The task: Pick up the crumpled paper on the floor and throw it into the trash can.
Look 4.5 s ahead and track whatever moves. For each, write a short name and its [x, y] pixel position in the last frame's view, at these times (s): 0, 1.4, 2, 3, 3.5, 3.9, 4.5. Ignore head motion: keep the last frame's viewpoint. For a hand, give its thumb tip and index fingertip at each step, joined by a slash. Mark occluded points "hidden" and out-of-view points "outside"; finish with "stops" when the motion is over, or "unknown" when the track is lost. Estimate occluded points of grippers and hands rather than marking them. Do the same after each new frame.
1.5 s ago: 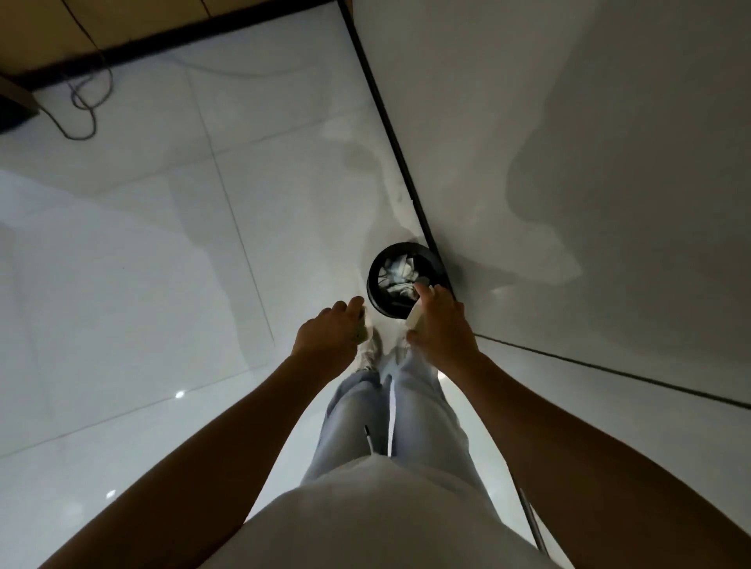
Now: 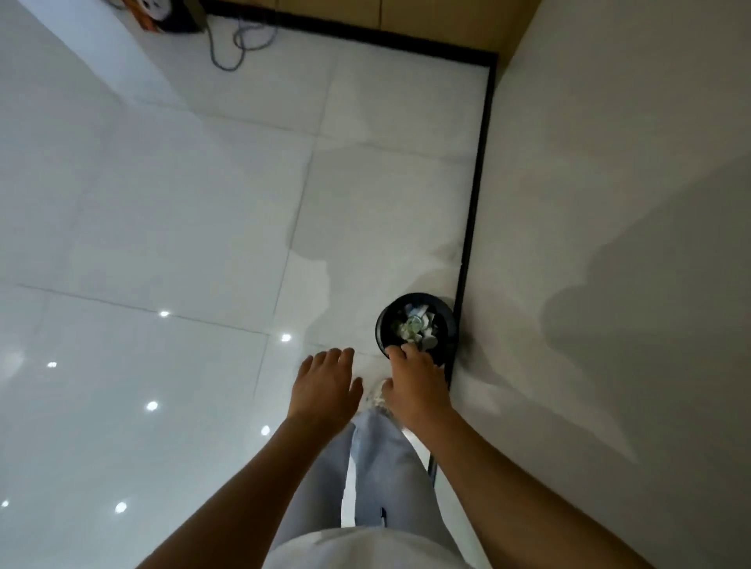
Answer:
left hand: [362, 372]/[352, 342] outside outside outside unknown
right hand: [388, 374]/[390, 343] outside outside outside unknown

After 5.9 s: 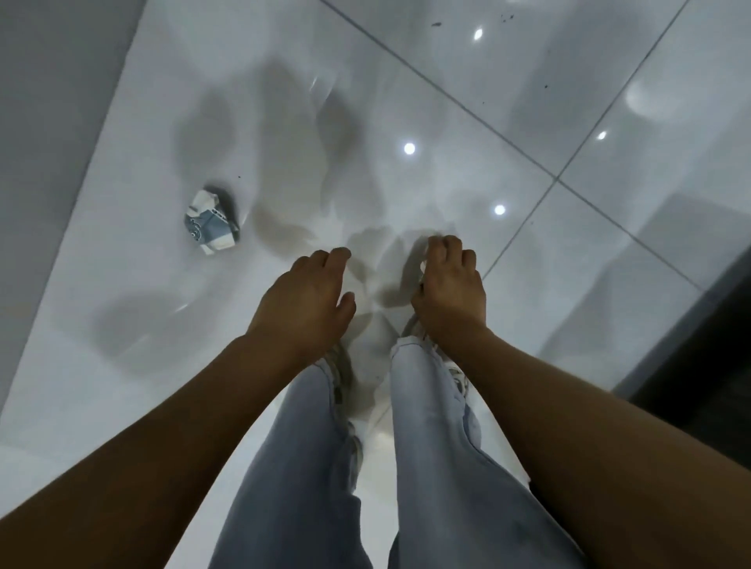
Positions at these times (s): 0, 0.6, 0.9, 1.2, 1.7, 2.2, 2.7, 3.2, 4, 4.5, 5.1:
crumpled white and green paper cup: [424, 269] [409, 422] outside [245, 456] [139, 307] [155, 313] hidden hidden hidden hidden outside
crumpled blue and white paper cup: [211, 221] [211, 221] [211, 221] [211, 221] [211, 221] [238, 235] hidden hidden hidden outside outside
left hand: [353, 284]/[348, 243] [446, 469]/[415, 326] outside/[407, 563] [249, 511]/[218, 403] [159, 318]/[121, 292] [162, 335]/[145, 305] unknown
right hand: [429, 278]/[436, 239] [401, 477]/[417, 328] outside/[333, 431] outside/[197, 389] [220, 278]/[187, 206] [259, 281]/[221, 243] unknown

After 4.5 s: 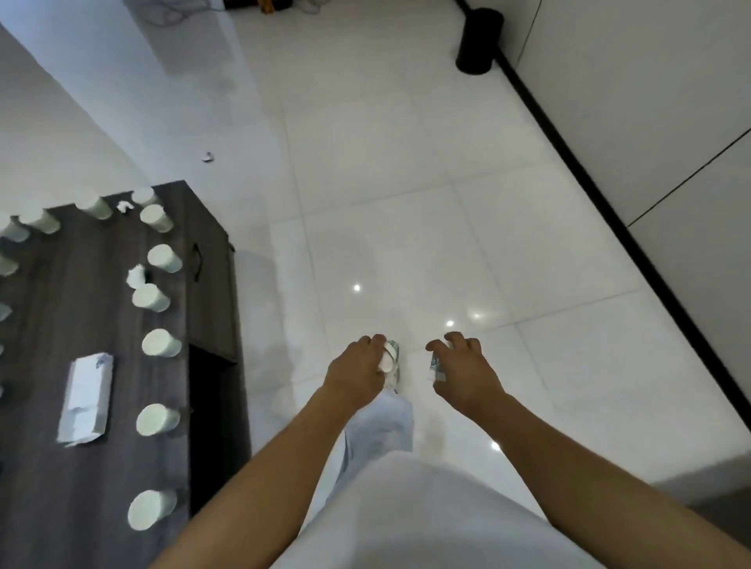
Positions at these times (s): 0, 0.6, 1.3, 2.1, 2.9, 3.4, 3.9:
crumpled white and green paper cup: [387, 357] [446, 142] [486, 16] outside outside outside outside
crumpled blue and white paper cup: [438, 364] [479, 161] [511, 27] outside outside outside hidden
left hand: [375, 367]/[381, 340] [434, 144]/[442, 135] [479, 17]/[484, 12] outside outside outside outside
right hand: [443, 376]/[429, 344] [479, 170]/[474, 152] [513, 31]/[508, 21] outside outside outside outside

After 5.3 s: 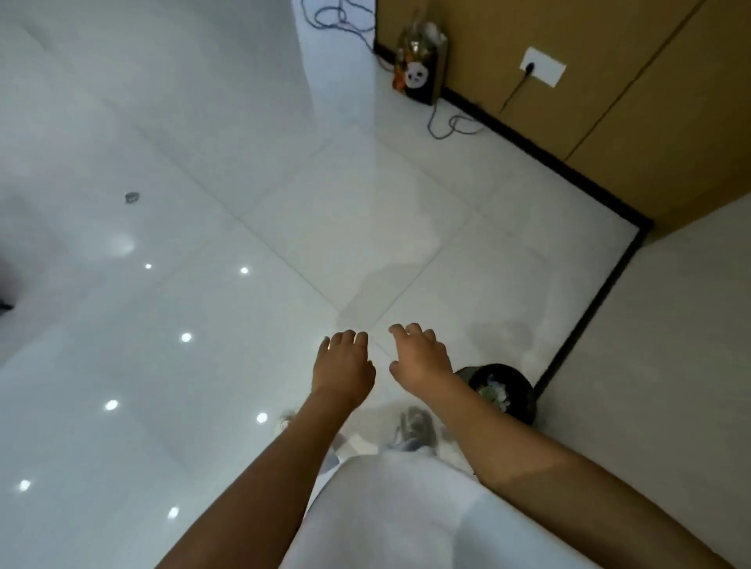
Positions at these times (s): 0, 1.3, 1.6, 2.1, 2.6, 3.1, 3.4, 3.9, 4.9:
left hand: [368, 357]/[364, 333] outside outside outside outside outside outside outside outside
right hand: [395, 357]/[393, 326] outside outside outside outside outside outside outside outside

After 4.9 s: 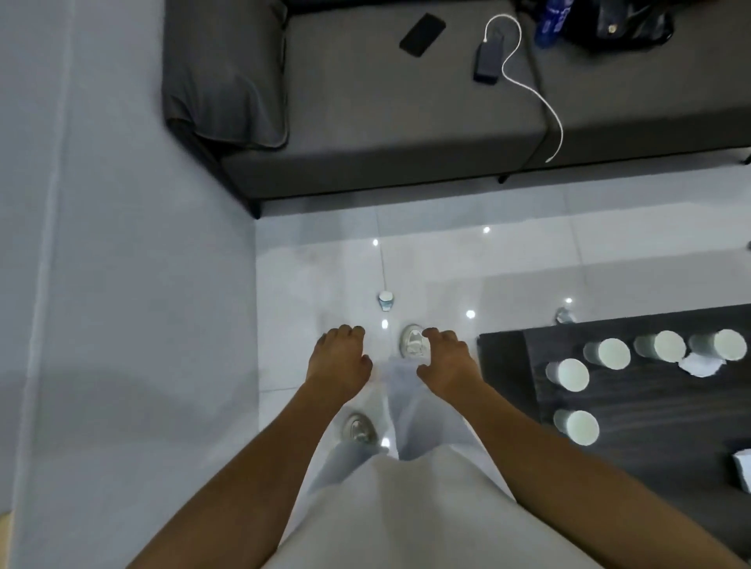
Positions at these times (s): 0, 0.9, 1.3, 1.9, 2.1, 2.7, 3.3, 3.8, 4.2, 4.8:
crushed paper cup with blue band: [386, 300] [386, 300] [382, 300] [371, 276] [374, 258] [438, 228] [550, 188] [616, 180] [643, 206] [595, 252]
left hand: [363, 349]/[359, 331] [347, 296]/[344, 288] [354, 306]/[352, 299] [367, 279]/[371, 260] [375, 265]/[380, 250] [438, 222]/[441, 221] [543, 183]/[549, 175] [611, 185]/[618, 172] [639, 210]/[645, 199] [591, 254]/[601, 251]
right hand: [421, 364]/[425, 331] [383, 295]/[386, 282] [382, 304]/[384, 289] [371, 283]/[369, 254] [373, 259]/[374, 229] [441, 228]/[449, 190] [556, 214]/[584, 197] [612, 219]/[633, 227] [620, 248]/[637, 262] [576, 292]/[590, 307]

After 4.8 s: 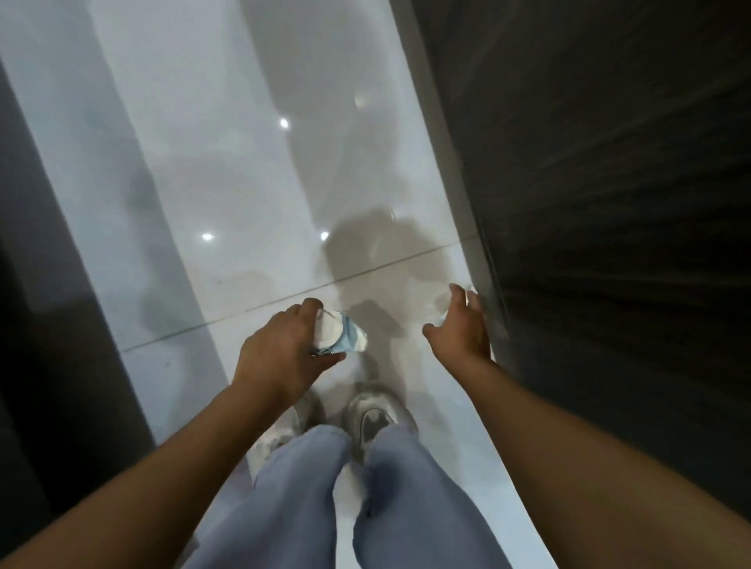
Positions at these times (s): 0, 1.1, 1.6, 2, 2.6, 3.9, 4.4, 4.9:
crumpled light blue paper: [467, 298] [390, 271] hidden hidden hidden hidden hidden hidden

